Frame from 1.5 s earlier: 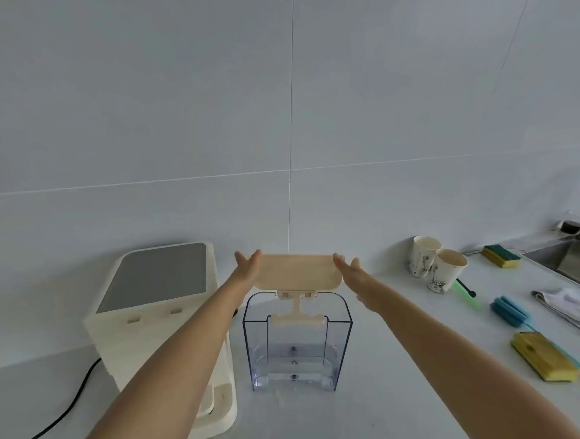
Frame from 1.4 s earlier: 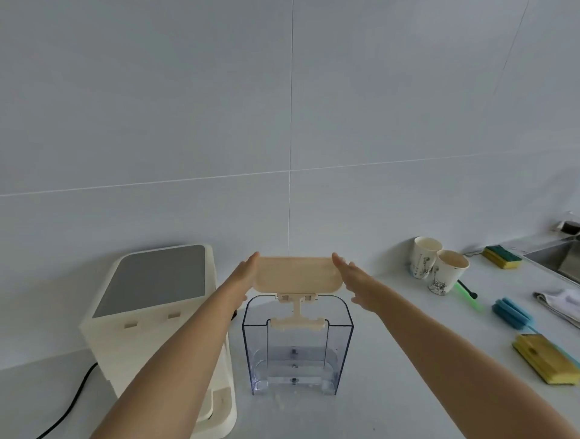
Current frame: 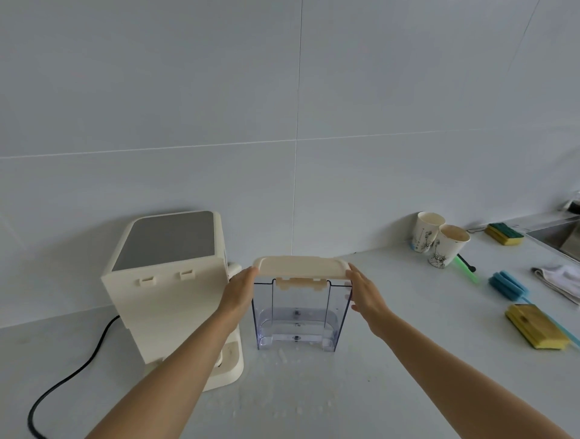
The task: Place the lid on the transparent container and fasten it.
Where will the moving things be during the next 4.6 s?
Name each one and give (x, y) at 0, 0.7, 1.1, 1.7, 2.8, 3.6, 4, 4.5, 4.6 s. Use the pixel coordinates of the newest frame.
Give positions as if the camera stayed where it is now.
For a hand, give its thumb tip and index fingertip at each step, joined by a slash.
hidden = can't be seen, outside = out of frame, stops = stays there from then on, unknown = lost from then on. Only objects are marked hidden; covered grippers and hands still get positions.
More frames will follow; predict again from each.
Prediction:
cream plastic lid: (302, 268) (303, 272) (299, 272) (299, 273) (301, 283) (302, 283) (303, 280) stops
transparent water container: (299, 313) (299, 313) (301, 316) (301, 316) (301, 342) (300, 343) (296, 339) (302, 326) (303, 323)
left hand: (256, 269)/(258, 282) (257, 270)/(258, 275) (270, 267)/(250, 285) (270, 263)/(257, 277) (296, 251)/(299, 262) (331, 303)/(287, 284) (321, 310)/(289, 285) (290, 307)/(280, 280) (283, 302)/(273, 268)
right hand: (349, 270)/(341, 262) (345, 260)/(351, 253) (321, 254)/(326, 248) (325, 270)/(329, 280) (316, 267)/(324, 277) (281, 260)/(275, 253) (289, 260)/(284, 252) (315, 266)/(319, 251) (320, 270)/(326, 253)

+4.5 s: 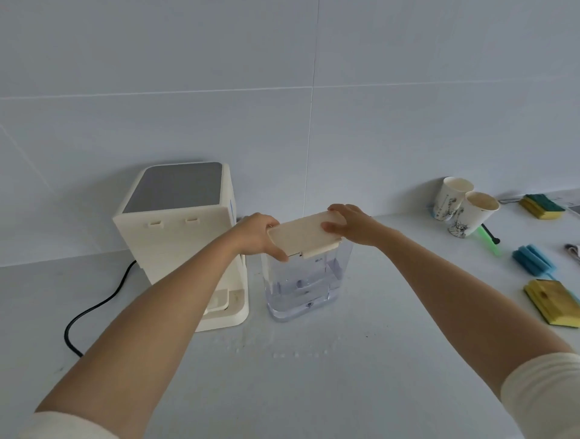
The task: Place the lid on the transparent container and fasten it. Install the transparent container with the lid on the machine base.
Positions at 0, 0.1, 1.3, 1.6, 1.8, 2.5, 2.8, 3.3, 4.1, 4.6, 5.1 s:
cream plastic lid: (305, 234) (307, 233) (314, 233) (312, 238) (305, 239) (215, 217) (179, 197) (172, 196) (179, 224) stops
transparent water container: (305, 281) (307, 278) (311, 278) (309, 282) (304, 285) (223, 276) (190, 259) (176, 255) (184, 277) stops
left hand: (290, 260)/(284, 234) (284, 254)/(278, 222) (302, 275)/(278, 241) (302, 280)/(280, 246) (293, 283)/(271, 249) (194, 280)/(183, 246) (158, 265)/(152, 230) (144, 261)/(139, 232) (155, 280)/(146, 251) (156, 283)/(147, 258) (156, 277)/(142, 245)
right hand: (321, 223)/(327, 209) (325, 226)/(334, 211) (325, 281)/(345, 246) (326, 284)/(343, 252) (323, 288)/(337, 253) (245, 274)/(263, 239) (208, 258)/(224, 228) (192, 255)/(211, 220) (198, 276)/(218, 242) (199, 279)/(220, 242) (198, 277)/(227, 241)

